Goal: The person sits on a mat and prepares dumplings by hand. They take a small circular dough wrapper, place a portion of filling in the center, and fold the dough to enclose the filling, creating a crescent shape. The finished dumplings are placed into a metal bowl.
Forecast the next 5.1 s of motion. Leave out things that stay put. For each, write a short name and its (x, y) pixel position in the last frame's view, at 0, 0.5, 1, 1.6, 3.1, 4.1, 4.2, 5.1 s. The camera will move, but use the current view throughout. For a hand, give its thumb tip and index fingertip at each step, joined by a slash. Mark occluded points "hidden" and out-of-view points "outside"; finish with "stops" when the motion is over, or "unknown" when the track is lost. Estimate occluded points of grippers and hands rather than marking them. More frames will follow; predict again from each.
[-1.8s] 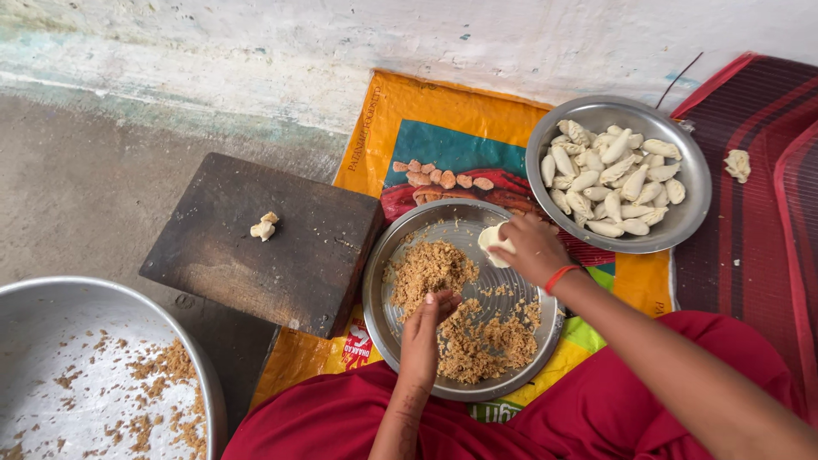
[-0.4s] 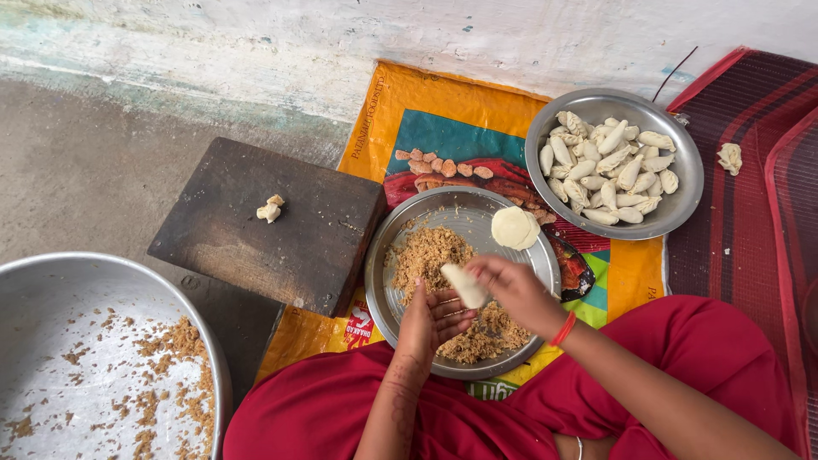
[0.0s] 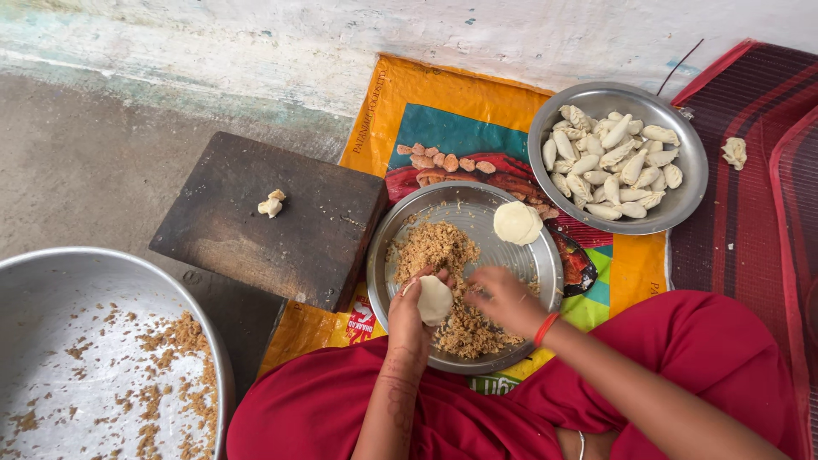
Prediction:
round dough wrapper (dumpling): (433, 300) (429, 299) (442, 297) (458, 304) (464, 308) (463, 301) (464, 300) (463, 307)
portion of brown crumbly filling: hidden hidden hidden (479, 281) (465, 298) (467, 300) (467, 299) hidden
left hand: (414, 279)/(431, 266) (409, 281)/(422, 279) (420, 280)/(436, 284) (435, 282)/(454, 286) (463, 297)/(474, 293) (461, 294)/(474, 285) (462, 293)/(476, 287) (461, 297)/(470, 295)
right hand: (468, 295)/(470, 282) (484, 316)/(477, 298) (491, 329)/(476, 316) (486, 290)/(477, 275) (479, 304)/(478, 297) (493, 300)/(489, 293) (492, 300)/(488, 294) (490, 314)/(484, 300)

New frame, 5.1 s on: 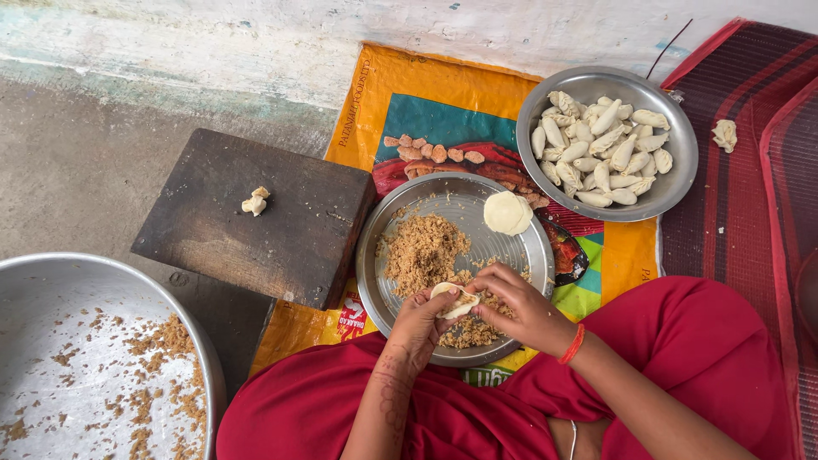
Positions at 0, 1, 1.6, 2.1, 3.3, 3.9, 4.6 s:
round dough wrapper (dumpling): (454, 300) (462, 306) (468, 307) (466, 315) (465, 306) (469, 315) (465, 322)
left hand: (452, 290)/(460, 287) (465, 299)/(477, 288) (465, 297)/(480, 295) (472, 312)/(486, 304) (465, 306)/(466, 275) (469, 314)/(476, 281) (441, 289)/(473, 286)
right hand: (480, 307)/(475, 293) (484, 305)/(482, 296) (483, 311)/(483, 297) (482, 314)/(484, 305) (477, 309)/(478, 300) (477, 314)/(474, 306) (471, 331)/(467, 312)

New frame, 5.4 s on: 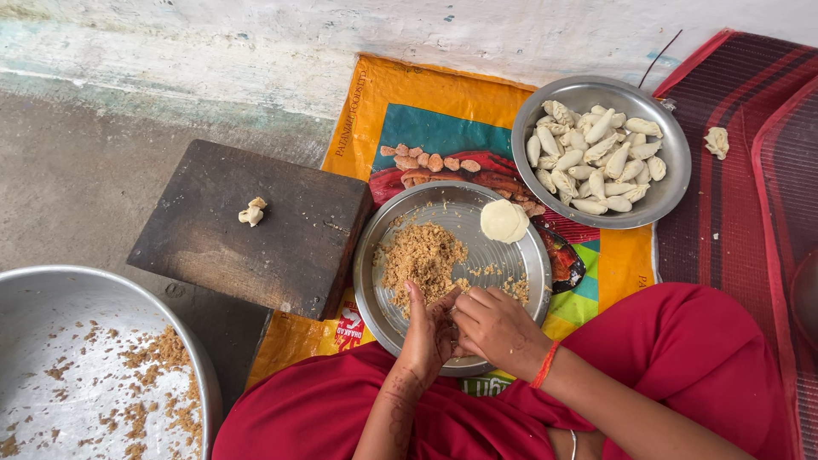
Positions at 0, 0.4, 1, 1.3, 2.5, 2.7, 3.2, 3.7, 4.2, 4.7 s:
round dough wrapper (dumpling): (468, 316) (469, 309) (478, 315) (596, 154) hidden hidden hidden hidden hidden hidden
round dough wrapper: (504, 221) (504, 221) (504, 221) (504, 221) (470, 282) (455, 285) (484, 256) (488, 242) stops
round dough wrapper: hidden hidden hidden hidden hidden hidden (438, 272) (439, 281) (452, 269) (458, 270)
left hand: (408, 283)/(461, 292) (443, 296)/(467, 284) (453, 307)/(470, 289) (437, 281)/(461, 275) (439, 284)/(451, 271) (443, 289)/(459, 282) (412, 280)/(430, 273) (410, 282)/(431, 281) (435, 288)/(455, 276) (447, 290)/(457, 270)
right hand: (463, 340)/(461, 322) (506, 269)/(492, 267) (489, 326)/(479, 308) (572, 165)/(588, 159) (473, 277)/(469, 268) (459, 293)/(451, 284) (511, 238)/(505, 230) (510, 234)/(511, 216) (451, 291)/(454, 287) (465, 276)/(462, 277)

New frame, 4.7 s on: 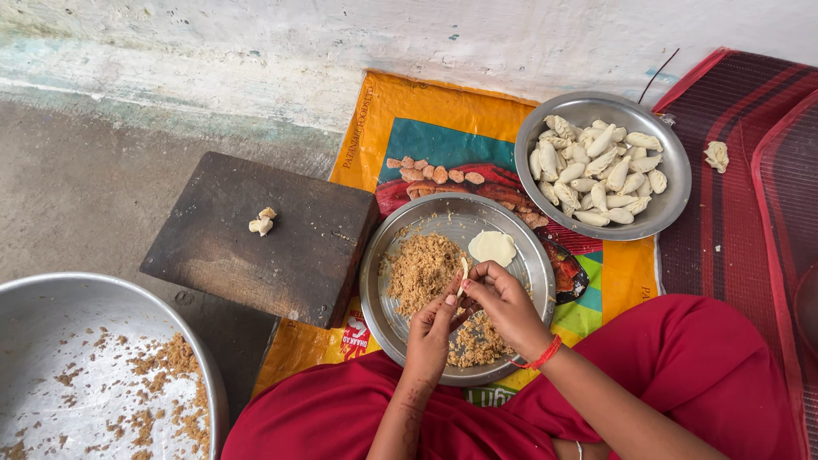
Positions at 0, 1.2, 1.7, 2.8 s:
round dough wrapper: (461, 277) (457, 280) (451, 289) (429, 292)
round dough wrapper: (464, 275) (458, 278) (458, 286) (496, 236)
left hand: (451, 297)/(461, 278) (450, 296)/(456, 286) (444, 295)/(450, 301) (430, 296)/(423, 289)
right hand: (469, 284)/(465, 284) (462, 293)/(464, 292) (460, 299)/(463, 296) (488, 325)/(504, 285)

